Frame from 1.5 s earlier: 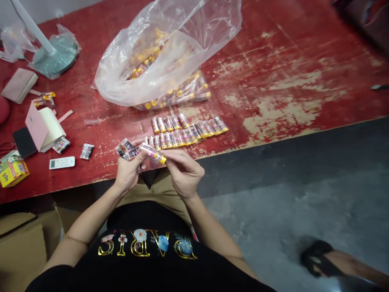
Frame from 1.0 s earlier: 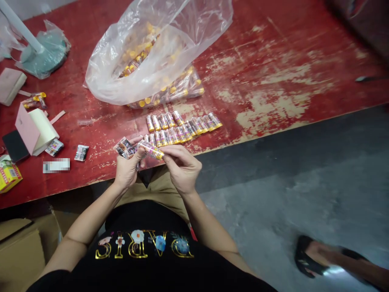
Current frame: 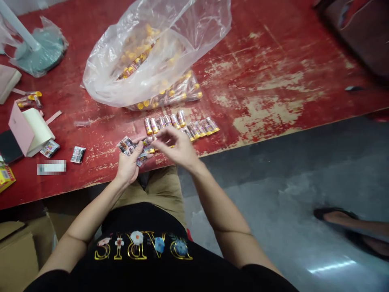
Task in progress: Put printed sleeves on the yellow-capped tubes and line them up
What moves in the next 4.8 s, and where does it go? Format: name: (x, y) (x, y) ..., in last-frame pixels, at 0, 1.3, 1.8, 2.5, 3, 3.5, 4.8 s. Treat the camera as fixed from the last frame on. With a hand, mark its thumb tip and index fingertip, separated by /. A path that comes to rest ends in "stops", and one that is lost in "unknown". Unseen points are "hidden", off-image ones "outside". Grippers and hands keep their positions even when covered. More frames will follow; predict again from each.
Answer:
stack of printed sleeves: (129, 148) (88, 143) (89, 136) (96, 133) (94, 142) (100, 137) (91, 142)
left hand: (144, 141)/(142, 139) (94, 133)/(99, 140) (95, 127)/(97, 135) (103, 124)/(106, 130) (101, 132)/(103, 138) (107, 127)/(109, 132) (95, 132)/(97, 139)
right hand: (157, 137)/(159, 138) (116, 72)/(120, 75) unknown

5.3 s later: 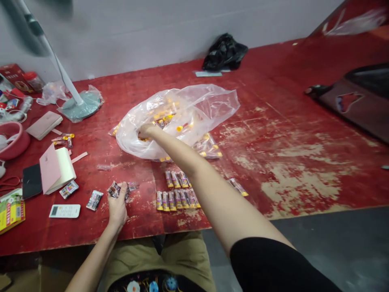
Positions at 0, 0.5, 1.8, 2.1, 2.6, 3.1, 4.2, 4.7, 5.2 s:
stack of printed sleeves: (118, 191) (115, 191) (112, 193) (129, 194) (124, 194) (114, 192) (138, 205) (160, 219) (152, 211)
yellow-capped tube: hidden hidden hidden hidden hidden hidden (188, 216) (201, 254) (209, 245)
left hand: (126, 183)/(123, 186) (122, 184)/(120, 187) (120, 186)/(119, 190) (137, 188)/(137, 190) (131, 188)/(131, 191) (121, 185)/(121, 188) (153, 203)/(149, 200) (191, 230)/(176, 217) (172, 206)/(168, 205)
right hand: (140, 139)/(142, 136) (149, 132)/(148, 129) (147, 127)/(149, 126) (183, 135)/(182, 132) (141, 142)/(138, 139) (146, 140)/(146, 139) (198, 229)/(200, 214) (218, 261)/(215, 263) (222, 253)/(224, 250)

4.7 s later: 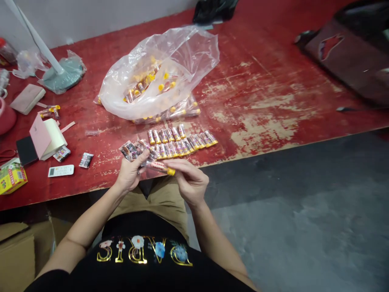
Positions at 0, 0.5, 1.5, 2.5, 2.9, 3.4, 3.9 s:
stack of printed sleeves: (131, 151) (127, 150) (136, 155) (137, 155) (143, 150) (140, 147) (136, 150)
yellow-capped tube: (160, 167) (169, 164) (156, 159) (154, 155) (186, 130) (191, 126) (188, 127)
left hand: (151, 150)/(146, 151) (142, 142)/(140, 145) (157, 156)/(149, 143) (158, 154)/(148, 146) (153, 144)/(153, 140) (149, 143)/(148, 138) (150, 144)/(147, 144)
right hand: (172, 170)/(166, 167) (178, 167)/(177, 162) (166, 167)/(164, 161) (164, 160)/(163, 157) (193, 135)/(190, 131) (198, 127)/(190, 126) (193, 125)/(189, 122)

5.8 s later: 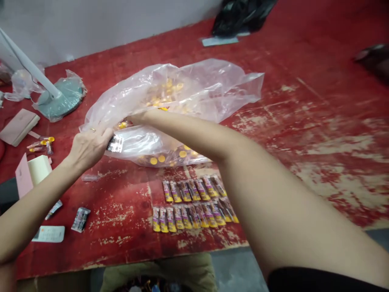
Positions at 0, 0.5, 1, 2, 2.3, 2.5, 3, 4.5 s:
stack of printed sleeves: (115, 144) (115, 170) (104, 172) outside outside outside outside (128, 244)
yellow-capped tube: hidden hidden hidden (187, 269) (185, 273) (184, 271) (181, 264) (223, 202)
clear plastic bag of tubes: (170, 112) (161, 124) (153, 135) outside stops
left hand: (104, 136)/(107, 138) (109, 165)/(113, 166) (95, 168)/(98, 165) outside outside outside outside (137, 246)/(140, 232)
right hand: (126, 125)/(129, 125) (150, 132)/(151, 133) (137, 117)/(139, 120) outside outside outside outside (160, 242)/(158, 236)

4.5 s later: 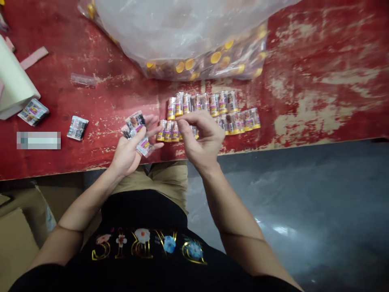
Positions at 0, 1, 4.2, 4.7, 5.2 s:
stack of printed sleeves: (136, 130) (150, 158) (87, 93) (89, 94) (91, 95)
left hand: (148, 127)/(150, 119) (191, 148)/(161, 139) (97, 68)/(103, 97) (100, 70)/(104, 97) (101, 71)/(105, 96)
right hand: (175, 121)/(171, 120) (200, 141)/(197, 138) unknown

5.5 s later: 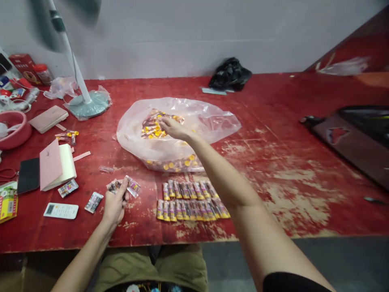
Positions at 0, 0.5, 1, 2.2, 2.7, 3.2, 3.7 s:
stack of printed sleeves: (119, 187) (141, 205) (156, 227) (171, 234) (173, 238) (170, 239) (165, 239)
yellow-capped tube: (162, 121) (183, 229) (195, 247) (196, 249) (196, 246) (192, 244) (184, 240)
left hand: (129, 179)/(125, 188) (154, 196)/(145, 202) (176, 217)/(163, 218) (201, 246)/(182, 222) (203, 251)/(182, 219) (198, 251)/(176, 216) (192, 248)/(172, 217)
right hand: (157, 120)/(153, 126) (182, 239)/(186, 228) (200, 260)/(203, 251) (207, 263)/(208, 255) (206, 257)/(207, 254) (201, 254)/(202, 252) (193, 250)/(197, 253)

